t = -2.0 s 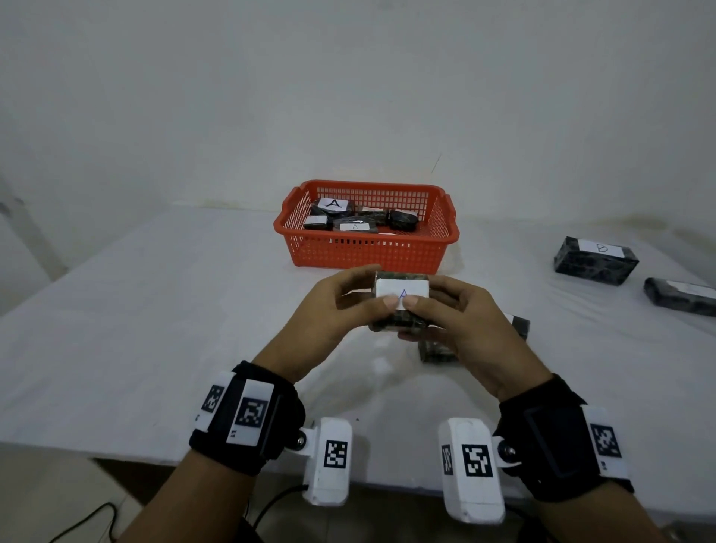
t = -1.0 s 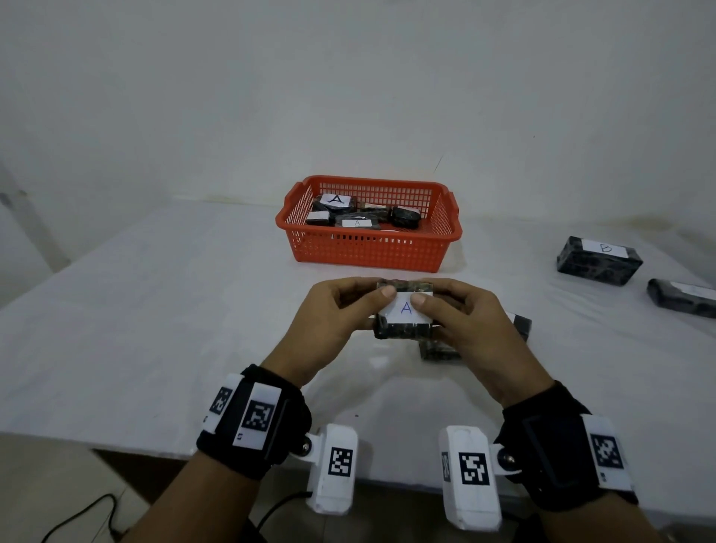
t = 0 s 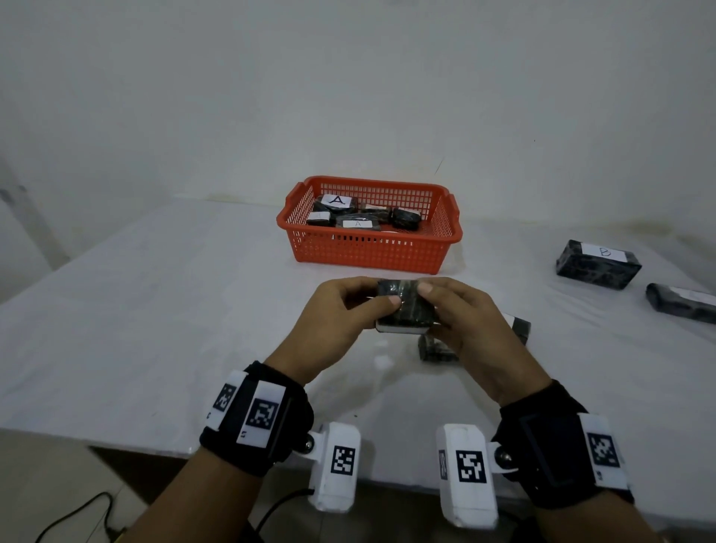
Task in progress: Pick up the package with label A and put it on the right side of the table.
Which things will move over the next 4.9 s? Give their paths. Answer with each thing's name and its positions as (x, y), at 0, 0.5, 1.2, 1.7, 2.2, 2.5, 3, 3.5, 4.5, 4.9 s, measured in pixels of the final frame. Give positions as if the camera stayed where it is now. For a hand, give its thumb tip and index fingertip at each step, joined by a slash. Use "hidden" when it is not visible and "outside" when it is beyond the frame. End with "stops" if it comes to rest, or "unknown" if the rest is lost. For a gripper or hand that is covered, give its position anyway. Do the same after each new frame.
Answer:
left hand: (389, 298)/(397, 291) (388, 294)/(394, 282) (387, 291)/(397, 288) (384, 292)/(396, 286) (395, 312)/(392, 272) (390, 299)/(402, 286) (383, 298)/(394, 290) (383, 292)/(392, 285) (387, 296)/(396, 276) (384, 289)/(390, 276)
right hand: (420, 290)/(407, 290) (413, 297)/(408, 284) (416, 298)/(415, 280) (427, 286)/(420, 274) (421, 292)/(414, 277) (412, 307)/(410, 283) (406, 320)/(406, 290) (416, 302)/(406, 286) (405, 311)/(411, 276) (410, 293)/(409, 280)

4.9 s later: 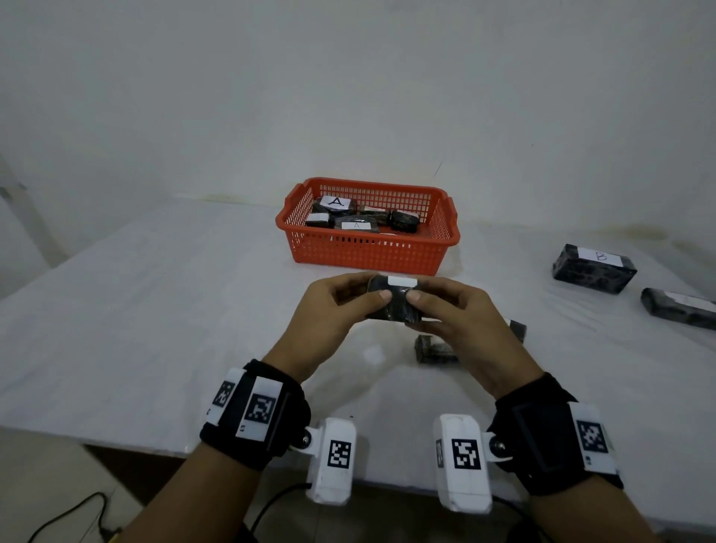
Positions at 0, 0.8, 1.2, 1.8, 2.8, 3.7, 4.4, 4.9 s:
small boxy dark package with label A: (396, 299) (399, 300) (406, 304) (406, 309) (407, 295) (476, 298) (611, 303) (615, 305)
left hand: (382, 291)/(388, 278) (387, 294)/(383, 271) (399, 327)/(395, 276) (401, 307)/(400, 285) (391, 283)/(387, 268) (450, 288)/(471, 299) (603, 287)/(589, 293) (603, 291)/(586, 290)
right hand: (407, 295)/(406, 282) (407, 313)/(410, 278) (416, 303)/(410, 285) (417, 301)/(413, 287) (413, 292)/(407, 279) (484, 312)/(490, 287) (612, 284)/(610, 291) (615, 291)/(626, 302)

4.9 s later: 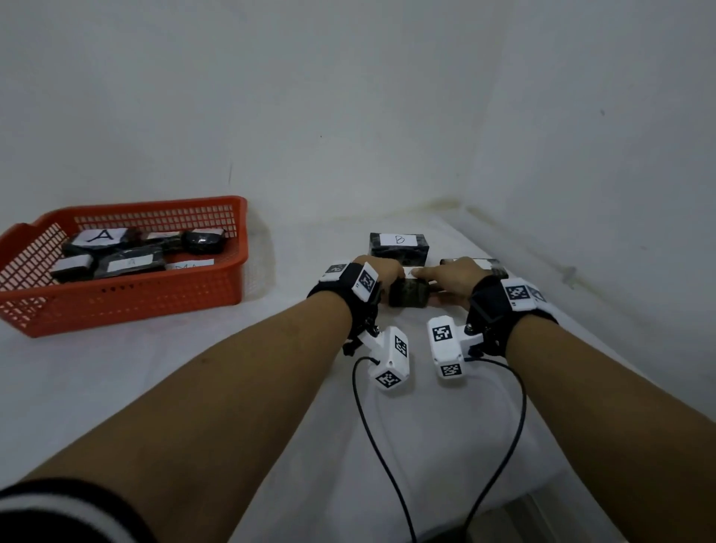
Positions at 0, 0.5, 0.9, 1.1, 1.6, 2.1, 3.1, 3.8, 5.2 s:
long dark package with label A: (289, 367) (289, 367) (289, 367) (289, 367) (266, 356) (145, 320) (28, 376) (71, 375) (90, 388)
left hand: (404, 274)/(394, 275) (390, 279)/(384, 281) (345, 260)/(337, 264) (295, 313)/(293, 292) (248, 368)/(256, 339) (151, 327)/(162, 307) (34, 373)/(46, 349) (73, 388)/(76, 342) (90, 387)/(95, 347)
right hand: (410, 273)/(423, 281) (421, 269)/(435, 276) (353, 267)/(364, 265) (292, 317)/(303, 293) (293, 370)/(293, 348) (201, 309)/(213, 295) (99, 358)/(113, 329) (143, 342)/(141, 344) (162, 344)/(165, 341)

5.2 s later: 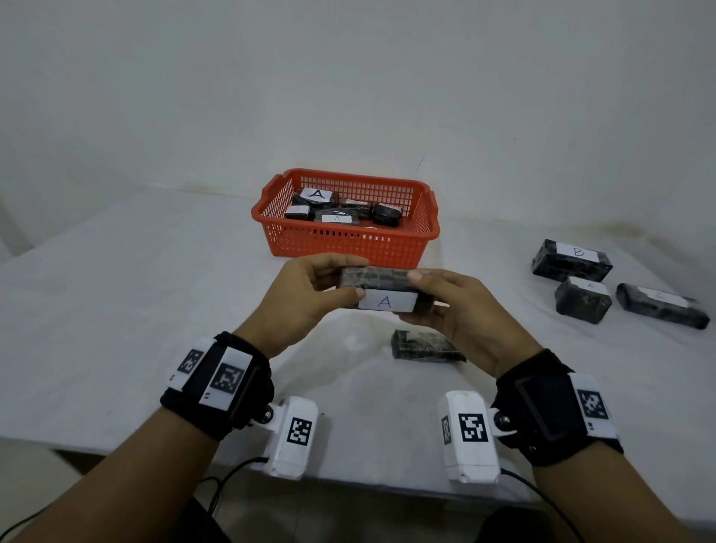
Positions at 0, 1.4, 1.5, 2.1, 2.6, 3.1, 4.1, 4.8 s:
long dark package with label A: (386, 290) (391, 294) (392, 293) (394, 299) (395, 295) (396, 296) (397, 272) (410, 278)
left hand: (357, 294)/(364, 267) (360, 292)/(364, 269) (361, 295)/(366, 265) (364, 290)/(372, 277) (365, 293)/(370, 280) (365, 302)/(370, 271) (391, 304)/(385, 272) (408, 271)/(413, 266)
right hand: (409, 278)/(399, 278) (414, 296)/(409, 279) (414, 288)/(405, 282) (408, 294)/(407, 291) (423, 292)/(416, 288) (426, 291)/(418, 283) (423, 263)/(397, 264) (416, 267)/(401, 263)

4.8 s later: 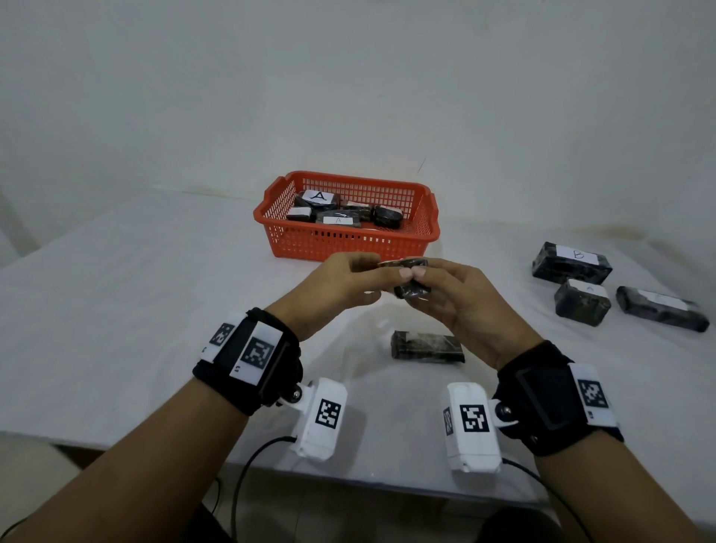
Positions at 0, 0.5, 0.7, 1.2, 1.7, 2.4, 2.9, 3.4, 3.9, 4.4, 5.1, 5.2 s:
long dark package with label A: (408, 279) (407, 280) (407, 282) (405, 289) (406, 291) (405, 289) (407, 297) (415, 289) (418, 293) (426, 295) (476, 284) (501, 295)
left hand: (407, 272)/(412, 267) (407, 282)/(409, 270) (408, 290)/(407, 268) (401, 306)/(404, 261) (399, 332)/(393, 246) (399, 306)/(401, 259) (412, 271)/(414, 281) (414, 286)/(422, 275) (411, 290)/(418, 278) (418, 283)/(424, 283) (435, 245)/(462, 273) (464, 249)/(481, 267)
right hand: (414, 268)/(400, 265) (416, 278)/(402, 264) (409, 277)/(406, 263) (415, 306)/(405, 262) (412, 278)/(394, 278) (418, 269)/(398, 278) (415, 286)/(399, 277) (422, 282)/(405, 268) (426, 294)/(405, 274) (431, 289)/(408, 276) (494, 296)/(482, 281) (524, 302)/(512, 291)

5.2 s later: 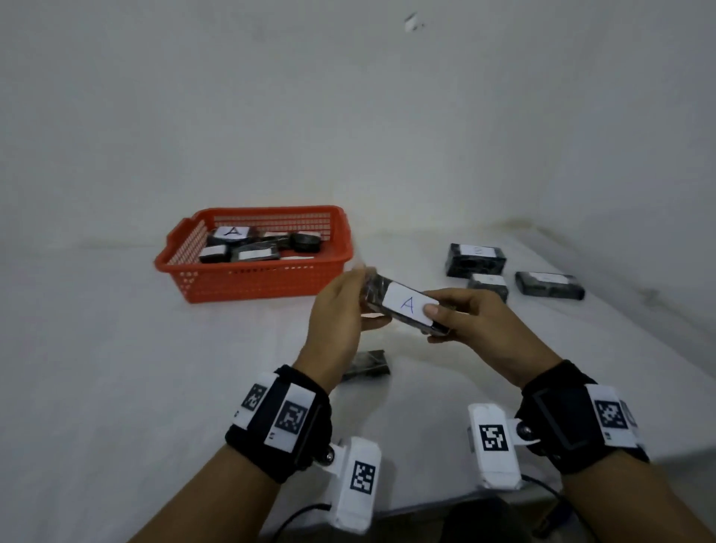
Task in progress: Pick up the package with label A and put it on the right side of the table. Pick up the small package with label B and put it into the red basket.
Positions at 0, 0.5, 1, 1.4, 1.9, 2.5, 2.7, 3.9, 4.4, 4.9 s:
long dark package with label A: (406, 303) (562, 315) (578, 315) (573, 307) stops
flat dark plastic-wrapped package: (365, 365) (365, 365) (365, 365) (365, 365) (365, 365) (365, 365) (357, 362) (305, 303) stops
left hand: (364, 268)/(385, 281) (534, 294)/(517, 300) (549, 299)/(545, 290) (538, 303)/(547, 301) (518, 300)/(515, 303) (360, 362)/(339, 316) (350, 384)/(339, 340) (288, 307)/(293, 297) (288, 302)/(293, 296) (292, 303)/(297, 300)
right hand: (427, 307)/(417, 297) (580, 308)/(581, 319) (595, 303)/(604, 314) (582, 300)/(600, 312) (581, 283)/(589, 283) (367, 368)/(370, 305) (364, 386)/(358, 333) (325, 301)/(321, 299) (328, 294)/(322, 294) (318, 298)/(318, 297)

